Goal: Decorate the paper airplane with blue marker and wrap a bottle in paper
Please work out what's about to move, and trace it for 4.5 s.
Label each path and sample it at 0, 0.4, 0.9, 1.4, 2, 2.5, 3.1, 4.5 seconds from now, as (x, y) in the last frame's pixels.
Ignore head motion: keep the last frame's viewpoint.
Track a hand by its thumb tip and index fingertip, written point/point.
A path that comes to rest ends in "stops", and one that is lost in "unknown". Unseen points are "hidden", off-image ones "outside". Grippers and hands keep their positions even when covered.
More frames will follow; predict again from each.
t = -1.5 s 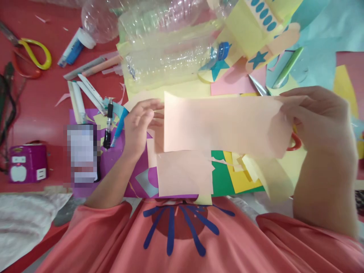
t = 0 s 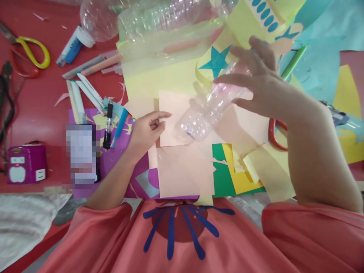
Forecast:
peach paper strip: (219, 125) (219, 125) (217, 118) (217, 115) (216, 114) (213, 112) (210, 112) (188, 114)
clear plastic bottle with blue cap: (216, 102) (200, 111) (186, 101) (188, 103) (188, 100) (188, 98) (187, 99) (185, 99)
left hand: (164, 125)/(171, 117) (166, 126)/(172, 111) (175, 126)/(173, 107) (174, 124)/(171, 101) (184, 133)/(182, 106) (184, 140)/(184, 104) (186, 141)/(187, 105) (180, 124)/(176, 99)
right hand: (231, 100)/(211, 87) (223, 109)/(205, 94) (200, 133)/(198, 100) (200, 143)/(202, 102) (199, 138)/(200, 100) (199, 139)/(201, 100) (198, 140)/(200, 103) (198, 141)/(190, 119)

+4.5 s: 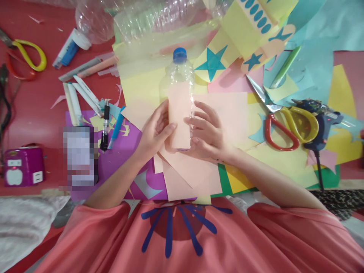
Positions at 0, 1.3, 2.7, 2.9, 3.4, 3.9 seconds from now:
peach paper strip: (185, 115) (178, 123) (173, 126) stops
clear plastic bottle with blue cap: (180, 101) (177, 101) (170, 107) (170, 108) (171, 110) (167, 108)
left hand: (176, 125)/(173, 100) (174, 135)/(174, 108) (167, 117)/(178, 121) (163, 115)/(174, 121) stops
right hand: (194, 142)/(186, 120) (188, 153)/(181, 120) (184, 149)/(180, 115) (184, 149)/(180, 114) (184, 150)/(184, 113) (201, 128)/(205, 94)

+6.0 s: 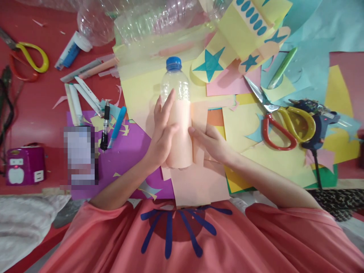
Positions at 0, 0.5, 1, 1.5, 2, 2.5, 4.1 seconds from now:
peach paper strip: (182, 134) (177, 127) (173, 126) (170, 124) (171, 123) stops
clear plastic bottle with blue cap: (177, 115) (173, 109) (170, 107) (166, 107) (167, 105) (167, 100) (166, 98)
left hand: (184, 124)/(177, 93) (178, 118)/(165, 99) (175, 118)/(162, 98) (171, 115)/(157, 95) (164, 108)/(160, 95) (156, 105)/(172, 109) unknown
right hand: (185, 127)/(184, 138) (186, 119)/(195, 128) (183, 121)/(181, 117) (182, 128)/(177, 109) (176, 132)/(179, 108) (179, 133)/(180, 106) (184, 116)/(183, 111)

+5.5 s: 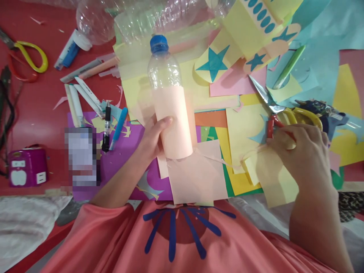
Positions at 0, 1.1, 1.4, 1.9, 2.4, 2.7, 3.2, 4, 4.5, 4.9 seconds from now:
scissors with red and yellow handles: (275, 111) (226, 110) stops
dark blue hot glue gun: (325, 118) (322, 121) (321, 121) (331, 114) (246, 108) (240, 109) (241, 109) (241, 110) (237, 113) (236, 115)
left hand: (174, 116)/(173, 113) (170, 114)/(171, 111) (169, 114)/(168, 110) (167, 113)/(168, 110) (170, 115)/(175, 116) (175, 118)/(177, 117) (178, 123)/(180, 116) (177, 122)/(179, 116) (174, 119)/(176, 111) (172, 117)/(174, 110)
right hand: (269, 138)/(274, 132) (300, 132)/(322, 136) (296, 135)/(323, 136) (302, 127)/(306, 126) (234, 122)/(228, 121) (226, 125)/(226, 128) (227, 125)/(228, 128) (227, 124)/(230, 130) (225, 128)/(230, 133) (224, 131)/(230, 136)

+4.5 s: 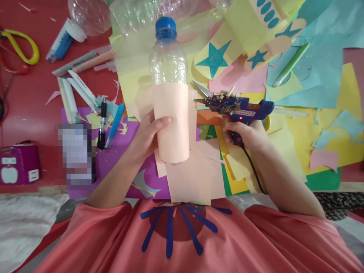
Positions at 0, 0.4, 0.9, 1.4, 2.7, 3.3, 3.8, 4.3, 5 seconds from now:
peach paper strip: (172, 122) (171, 120) (168, 116) (165, 114) (149, 101) (149, 101) (159, 109) (167, 116) (158, 109)
clear plastic bottle with blue cap: (170, 95) (167, 92) (163, 89) (159, 88) (139, 79) (138, 79) (151, 83) (161, 88) (149, 82)
dark blue hot glue gun: (238, 111) (236, 113) (234, 116) (231, 120) (223, 130) (224, 129) (229, 124) (233, 122) (224, 130)
left hand: (172, 117)/(174, 108) (169, 115)/(172, 107) (165, 110)/(169, 106) (163, 108)/(165, 104) (144, 98)/(146, 98) (143, 96)/(151, 94) (154, 104)/(160, 100) (164, 110)/(168, 107) (153, 102)/(159, 102)
right hand: (224, 127)/(229, 132) (223, 130)/(229, 135) (222, 133)/(227, 136) (222, 136)/(225, 136) (219, 144)/(222, 143) (219, 143)/(222, 143) (221, 140)/(225, 141) (222, 138)/(226, 137) (218, 145)/(226, 145)

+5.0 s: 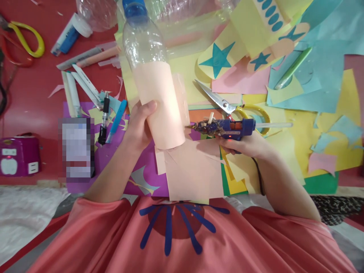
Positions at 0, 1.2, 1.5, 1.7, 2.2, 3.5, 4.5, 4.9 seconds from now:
peach paper strip: (161, 105) (167, 111) (167, 112) (170, 113) (174, 117) (158, 104) (167, 112) (174, 120)
clear plastic bottle with blue cap: (154, 78) (161, 86) (162, 86) (165, 88) (172, 93) (152, 84) (162, 89) (172, 97)
dark blue hot glue gun: (226, 129) (319, 121) stops
left hand: (157, 98)/(162, 99) (163, 104)/(167, 101) (161, 104)/(167, 105) (163, 104)/(169, 108) unknown

